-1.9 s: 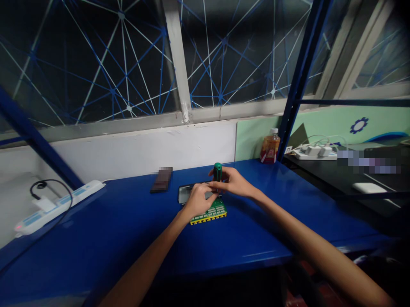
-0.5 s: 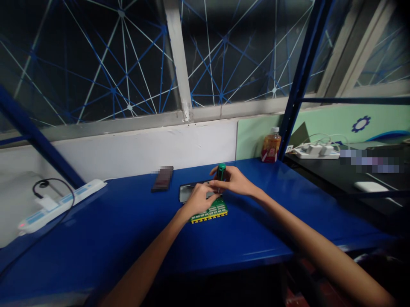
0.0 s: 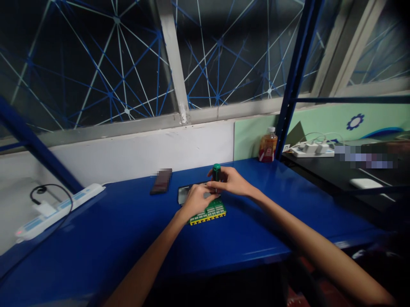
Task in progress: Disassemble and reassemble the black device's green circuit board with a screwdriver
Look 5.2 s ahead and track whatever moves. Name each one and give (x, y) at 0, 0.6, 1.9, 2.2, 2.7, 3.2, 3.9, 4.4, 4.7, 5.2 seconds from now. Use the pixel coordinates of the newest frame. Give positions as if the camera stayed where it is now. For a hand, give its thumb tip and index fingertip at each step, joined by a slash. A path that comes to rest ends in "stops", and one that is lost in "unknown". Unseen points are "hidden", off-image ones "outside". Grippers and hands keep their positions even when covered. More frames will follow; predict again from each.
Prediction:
green and black screwdriver: (217, 176) (216, 173) (217, 171) (220, 168) (234, 154) (234, 185) (201, 183) (203, 185) stops
left hand: (218, 195)/(220, 195) (217, 194)/(221, 193) (214, 199)/(219, 198) (214, 196)/(218, 195) (227, 194)/(229, 188) (215, 190)/(218, 187) (203, 206)/(207, 202) (208, 207)/(210, 205) (207, 208)/(209, 207) (208, 209)/(207, 207)
right hand: (209, 185)/(210, 179) (211, 180)/(212, 179) (212, 179)/(212, 178) (214, 174)/(214, 172) (226, 158)/(229, 161) (226, 193)/(227, 190) (198, 192)/(203, 192) (199, 195)/(205, 194) (199, 197)/(205, 196) (199, 195)/(207, 190)

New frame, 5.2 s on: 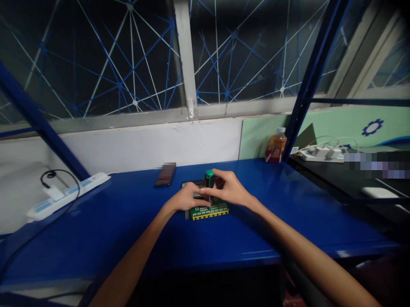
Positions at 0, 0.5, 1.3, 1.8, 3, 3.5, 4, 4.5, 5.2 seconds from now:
left hand: (211, 205)/(210, 204) (211, 206)/(210, 205) (213, 206)/(212, 206) (209, 223)/(215, 193) (210, 200)/(211, 200) stops
right hand: (204, 191)/(212, 187) (204, 195)/(206, 186) (203, 194)/(203, 187) (204, 194)/(204, 188) (204, 192)/(205, 185) (204, 191)/(203, 181) (204, 190)/(204, 184) (204, 190)/(203, 182) (203, 190)/(202, 181)

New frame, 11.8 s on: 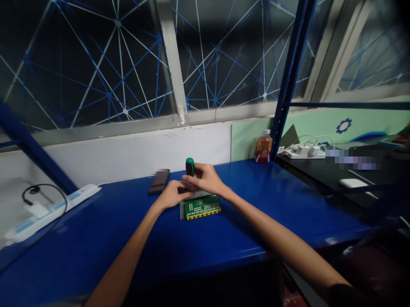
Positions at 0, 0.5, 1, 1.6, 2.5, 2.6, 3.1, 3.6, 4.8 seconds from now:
green and black screwdriver: (190, 171) (190, 175) (188, 179) stops
right hand: (185, 177)/(192, 178) (185, 183)/(191, 184) (184, 186)/(190, 187) (183, 186)/(189, 187) (181, 184)/(189, 183) (182, 186)/(189, 184) stops

